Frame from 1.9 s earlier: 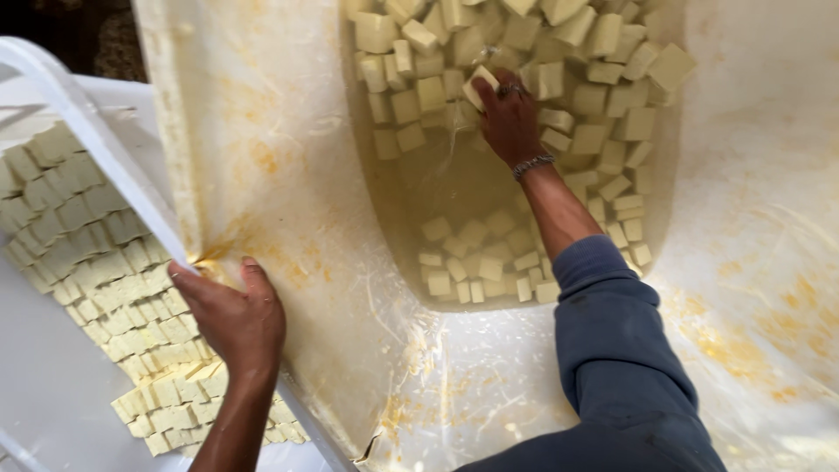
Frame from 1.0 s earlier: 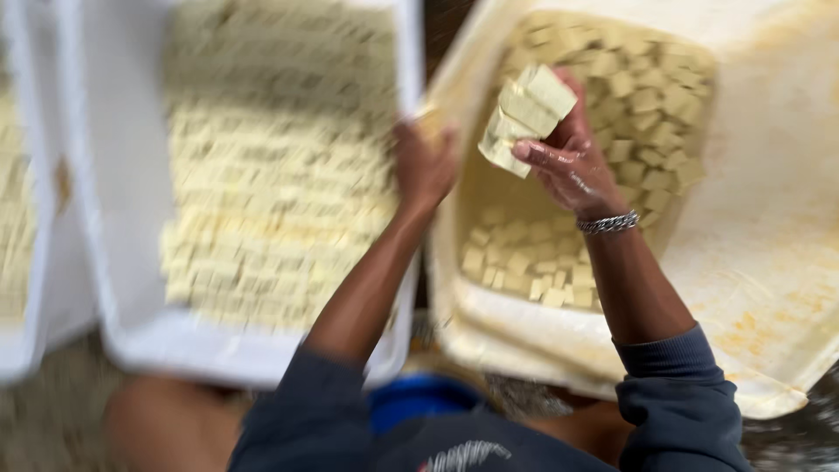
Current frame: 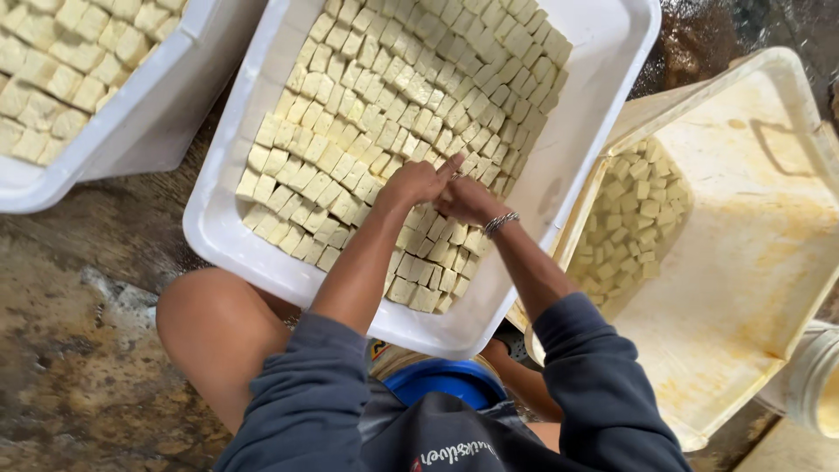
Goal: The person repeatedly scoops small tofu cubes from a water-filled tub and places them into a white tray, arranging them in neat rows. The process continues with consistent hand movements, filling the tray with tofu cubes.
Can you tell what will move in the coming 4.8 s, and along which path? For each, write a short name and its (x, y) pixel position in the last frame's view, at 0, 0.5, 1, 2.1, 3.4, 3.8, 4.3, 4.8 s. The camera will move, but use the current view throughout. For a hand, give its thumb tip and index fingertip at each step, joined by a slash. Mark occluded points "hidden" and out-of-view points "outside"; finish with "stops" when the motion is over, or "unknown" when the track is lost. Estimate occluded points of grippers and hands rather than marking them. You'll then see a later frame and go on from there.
bunch of pale tofu cubes: hidden hidden hidden (624, 178) (637, 149) (632, 135) (378, 174) (384, 173)
left hand: (461, 154)/(429, 195) (507, 139)/(467, 130) (595, 153)/(579, 106) (603, 157)/(599, 111) (591, 152)/(581, 105) (561, 175)/(548, 149) (366, 130)/(361, 152) (407, 128)/(372, 169)
right hand: (440, 202)/(442, 192) (569, 218)/(578, 192) (624, 240)/(627, 229) (614, 181)/(633, 178) (632, 151)/(649, 145) (626, 150)/(651, 120) (385, 180)/(372, 168) (385, 185)/(382, 175)

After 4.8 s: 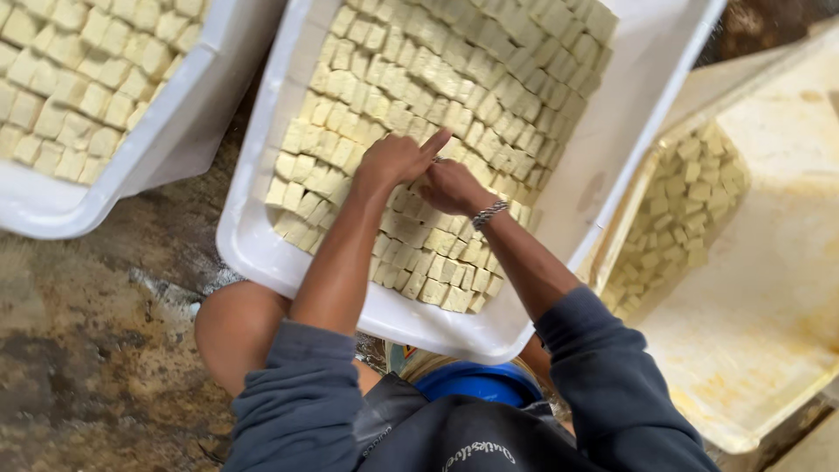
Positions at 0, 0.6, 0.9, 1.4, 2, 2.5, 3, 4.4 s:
bunch of pale tofu cubes: hidden hidden hidden (669, 207) (689, 201) (693, 160) (696, 161) (628, 180)
left hand: (446, 140)/(410, 177) (613, 153)/(572, 113) (642, 143)/(628, 96) (649, 155)/(649, 114) (664, 163)/(669, 119) (669, 168)/(678, 122) (672, 175)/(684, 127) (675, 176)/(686, 130)
right hand: (422, 191)/(418, 181) (697, 280)/(699, 269) (681, 264)/(680, 258) (655, 216)/(660, 221) (676, 204)/(692, 196) (682, 173)/(699, 163) (680, 172)/(705, 160) (613, 187)/(637, 179)

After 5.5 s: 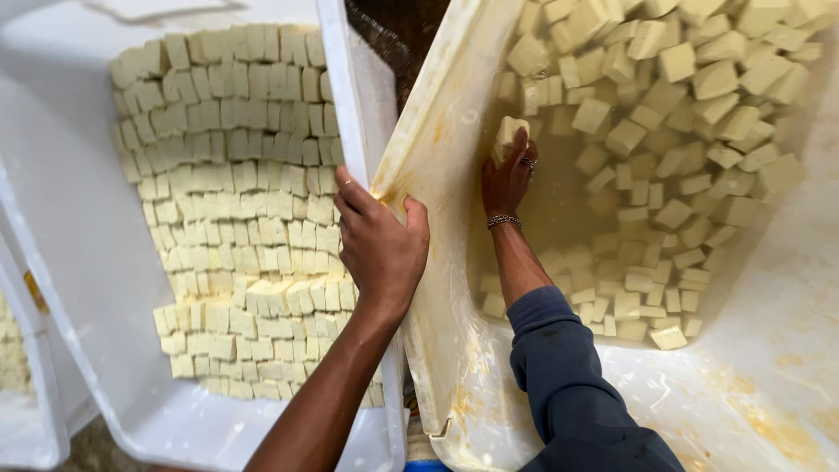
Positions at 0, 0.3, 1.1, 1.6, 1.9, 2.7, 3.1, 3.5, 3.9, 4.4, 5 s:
bunch of pale tofu cubes: (510, 138) (508, 150) (510, 126) (367, 443) outside (278, 466) (182, 348) (210, 313) (211, 314) hidden hidden
left hand: (409, 202)/(337, 169) (404, 203)/(331, 172) (377, 204)/(302, 180) (297, 444)/(337, 391) outside/(291, 454) (248, 470)/(297, 423) (164, 371)/(191, 346) (150, 299)/(191, 306) (165, 298)/(209, 325) (197, 290)/(208, 271) (344, 263)/(284, 248)
right hand: (493, 161)/(526, 130) (485, 164)/(529, 136) (494, 148)/(540, 111) (360, 462)/outside outside outside (188, 377)/(174, 318) (236, 317)/(220, 302) (223, 323)/(232, 311) (303, 345)/(295, 332) (599, 239)/(589, 229)

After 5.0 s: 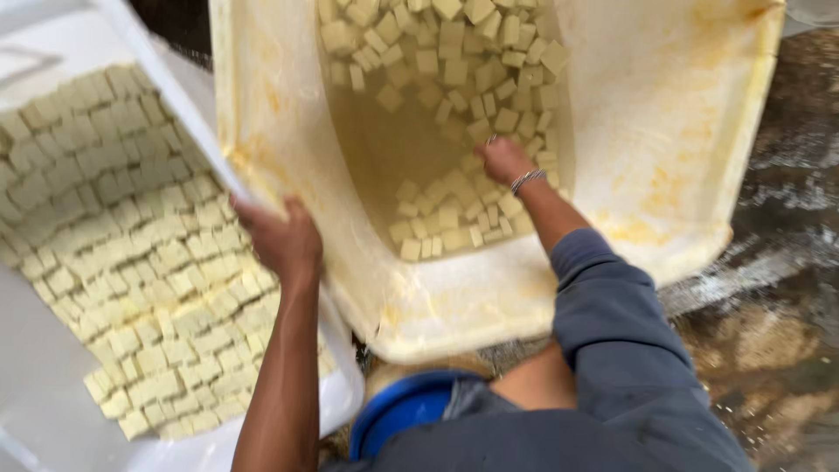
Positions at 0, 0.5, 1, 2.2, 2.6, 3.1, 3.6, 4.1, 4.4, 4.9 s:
bunch of pale tofu cubes: hidden hidden hidden (450, 197) (416, 180) (256, 315) (102, 367) (82, 376) (107, 357) (122, 352)
left hand: (291, 198)/(226, 200) (299, 192)/(238, 188) (355, 163)/(302, 155) (316, 188)/(259, 181) (311, 193)/(256, 188) (225, 339)/(244, 295) outside outside outside outside
right hand: (489, 159)/(479, 155) (474, 152)/(465, 141) (446, 209)/(436, 186) (448, 207)/(445, 183) (414, 189)/(415, 164) (267, 353)/(239, 321) (110, 381)/(90, 346) (95, 382)/(63, 373) (127, 370)/(118, 359) (122, 368)/(129, 356)

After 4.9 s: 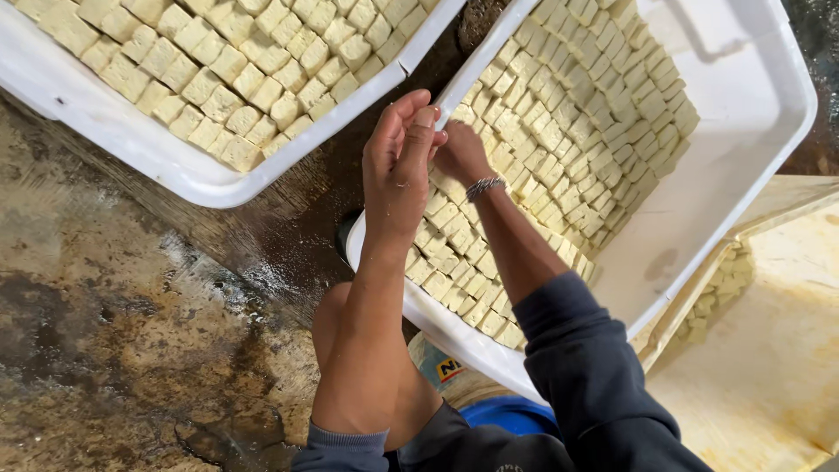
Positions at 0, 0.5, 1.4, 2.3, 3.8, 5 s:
bunch of pale tofu cubes: hidden hidden hidden hidden (708, 267) (681, 237)
left hand: (425, 113)/(431, 94) (508, 129)/(503, 121) (663, 243)/(669, 202) (719, 256)/(782, 238) (729, 263)/(789, 248) (731, 263)/(790, 246)
right hand: (427, 145)/(434, 143) (579, 170)/(582, 153) outside (651, 303)/(664, 306) (698, 264)/(717, 272) (655, 237)/(699, 239)

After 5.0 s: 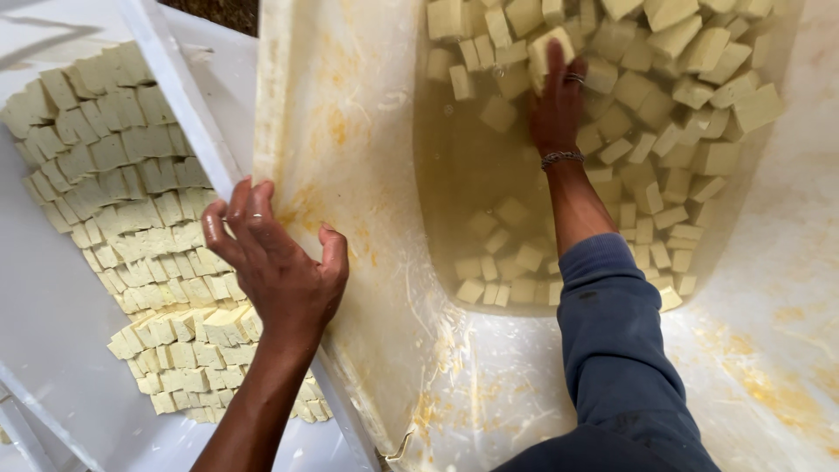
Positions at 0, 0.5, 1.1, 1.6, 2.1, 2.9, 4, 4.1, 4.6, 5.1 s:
bunch of pale tofu cubes: (551, 58) (547, 100) (207, 370) (285, 335) (279, 368) hidden hidden hidden hidden hidden
bunch of pale tofu cubes: hidden hidden hidden hidden hidden hidden (547, 293) (547, 294) (524, 253) (512, 231)
left hand: (317, 231)/(266, 183) (337, 245)/(276, 192) (143, 376)/(160, 349) (223, 333)/(275, 336) (217, 358)/(263, 370) (284, 323)/(287, 314) (289, 253)/(219, 264) (293, 252)/(232, 266) (281, 259)/(219, 276) (277, 252)/(225, 274)
right hand: (536, 87)/(557, 40) (541, 126)/(585, 58) (222, 404)/(182, 332) (311, 346)/(307, 328) (293, 351)/(308, 343) outside/(774, 452) (544, 310)/(554, 285) (543, 303)/(544, 281) (529, 267)/(535, 241) (510, 251)/(512, 222)

